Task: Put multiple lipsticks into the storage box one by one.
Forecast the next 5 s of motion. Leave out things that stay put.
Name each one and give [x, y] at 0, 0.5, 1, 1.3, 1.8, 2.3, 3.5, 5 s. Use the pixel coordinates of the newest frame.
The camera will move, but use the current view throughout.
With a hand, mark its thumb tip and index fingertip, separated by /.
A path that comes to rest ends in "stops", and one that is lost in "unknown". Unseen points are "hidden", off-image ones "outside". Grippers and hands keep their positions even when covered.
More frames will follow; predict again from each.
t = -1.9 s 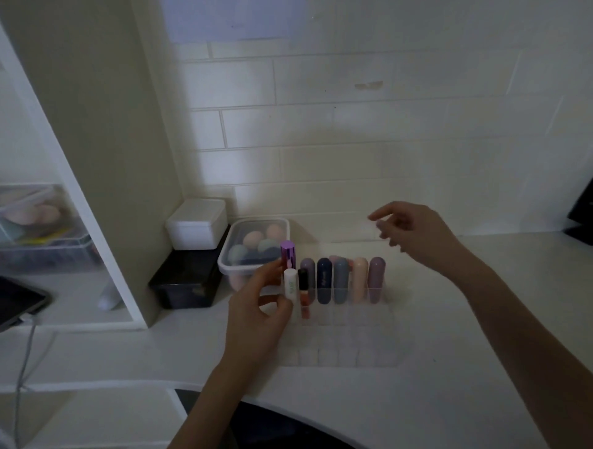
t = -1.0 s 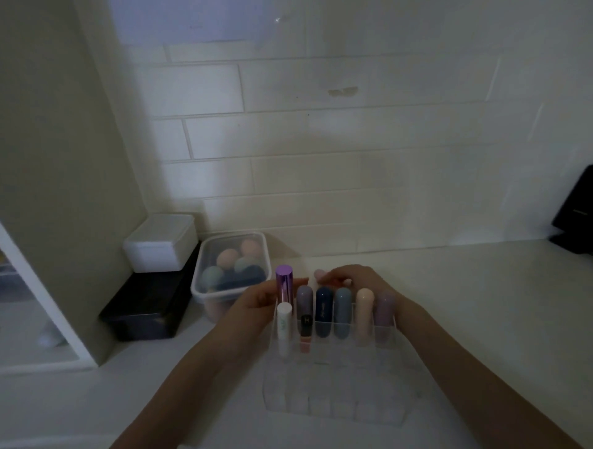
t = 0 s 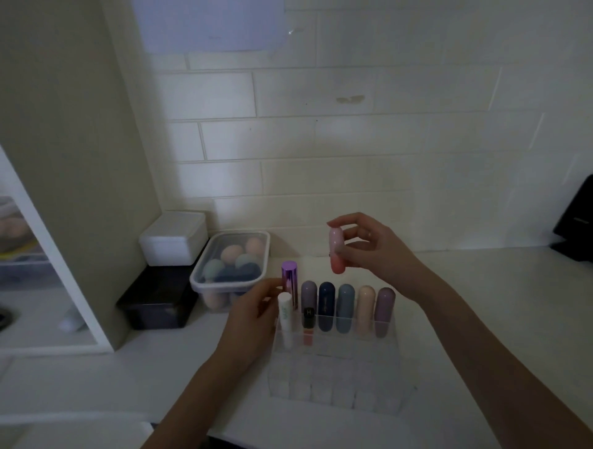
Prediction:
coral and pink lipstick: [337, 250] [335, 228] [360, 270] [360, 286] [364, 286] [373, 253] [405, 241] [415, 288]
dark red lipstick: hidden hidden hidden hidden hidden [326, 258] [355, 263] [360, 341]
pale pink lipstick: hidden hidden hidden hidden [271, 344] [271, 344] hidden [285, 293]
left hand: [282, 296]/[294, 295] [281, 294]/[296, 299] [292, 309]/[299, 319] [309, 299]/[324, 291] [332, 307]/[344, 297] [326, 252]/[324, 236] [280, 415]/[290, 363] [288, 294]/[298, 278]
right hand: [334, 246]/[329, 227] [331, 221]/[317, 209] [350, 265]/[346, 265] [350, 284]/[345, 285] [354, 280]/[351, 282] [365, 245]/[360, 249] [372, 243]/[381, 238] [403, 263]/[380, 256]

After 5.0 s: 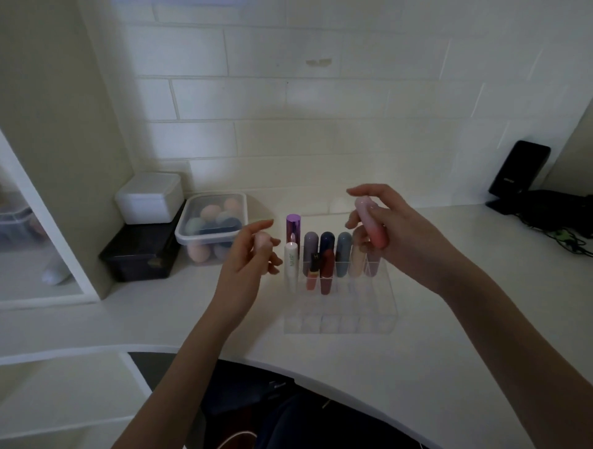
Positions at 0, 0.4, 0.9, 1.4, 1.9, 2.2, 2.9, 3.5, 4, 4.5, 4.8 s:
coral and pink lipstick: [371, 222] [370, 222] [357, 257] [347, 261] [346, 271] stops
pale pink lipstick: [262, 244] [266, 237] [259, 237] [280, 237] [324, 243] [349, 251] [363, 261] [363, 274] stops
cream rounded lipstick: hidden hidden hidden hidden hidden hidden hidden hidden [346, 234] [404, 246] [387, 256]
left hand: [266, 235]/[274, 223] [277, 230]/[260, 224] [268, 236]/[265, 219] [288, 245]/[277, 229] [330, 261]/[315, 229] [338, 273]/[347, 239] [255, 227]/[267, 200] unknown
right hand: [362, 202]/[344, 196] [355, 215]/[365, 214] [349, 262]/[353, 251] [349, 257]/[347, 248] [336, 240]/[330, 217] [362, 234]/[367, 238] [363, 254]/[376, 251] unknown

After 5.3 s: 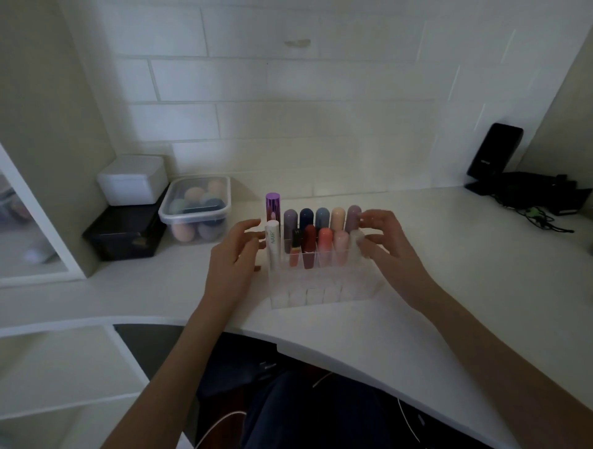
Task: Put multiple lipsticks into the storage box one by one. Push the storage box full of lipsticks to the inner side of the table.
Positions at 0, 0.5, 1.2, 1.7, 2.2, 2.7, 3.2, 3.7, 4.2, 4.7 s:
clear acrylic lipstick organizer: [322, 272] [318, 270] [277, 190] [268, 185] [261, 175] stops
coral and pink lipstick: [325, 243] [325, 242] [284, 179] [276, 183] hidden hidden hidden hidden hidden [275, 183]
dark red lipstick: [309, 246] [308, 246] [270, 176] [263, 175] [258, 168] [253, 159] stops
pale pink lipstick: [341, 246] [340, 245] [296, 181] [287, 183] hidden hidden hidden hidden hidden [284, 182]
cream rounded lipstick: [356, 244] [355, 245] [308, 181] [299, 184] hidden hidden hidden hidden hidden hidden
slim white lip balm tube: [272, 242] [274, 242] [249, 175] [245, 182] [238, 172] [240, 154] [239, 173] [242, 177] stops
black-capped coral lip gloss: [296, 247] [295, 246] [260, 181] [257, 185] [256, 185] [255, 185] [254, 186] [254, 183] stops
left hand: [255, 234]/[261, 218] [300, 297]/[274, 225] [261, 214]/[242, 179] [257, 218]/[233, 166] [250, 196]/[229, 179] [233, 154]/[244, 149] [245, 164]/[236, 159] [243, 171]/[239, 169] [237, 173]/[233, 166] [268, 199]/[278, 197]
right hand: [352, 232]/[356, 213] [337, 294]/[359, 207] [295, 211]/[314, 154] [282, 190]/[297, 147] [233, 168]/[240, 165] [243, 169]/[245, 150] [248, 177]/[239, 157] [254, 175]/[251, 169] [249, 170]/[248, 167] [268, 167]/[264, 161]

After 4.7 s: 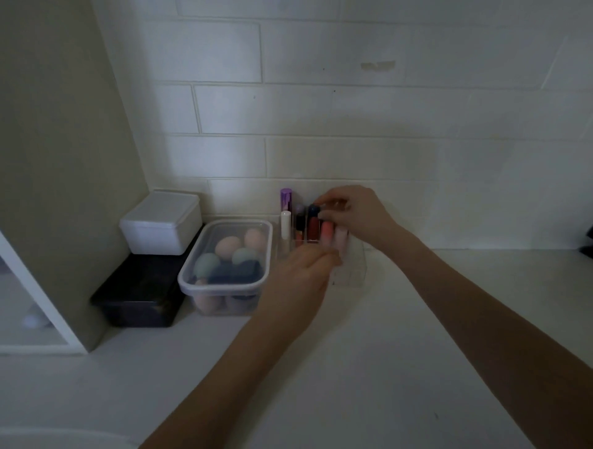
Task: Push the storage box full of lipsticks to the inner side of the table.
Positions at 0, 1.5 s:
left hand: [320, 269]/[333, 265] [312, 300]/[325, 298]
right hand: [321, 217]/[316, 207] [353, 208]/[350, 201]

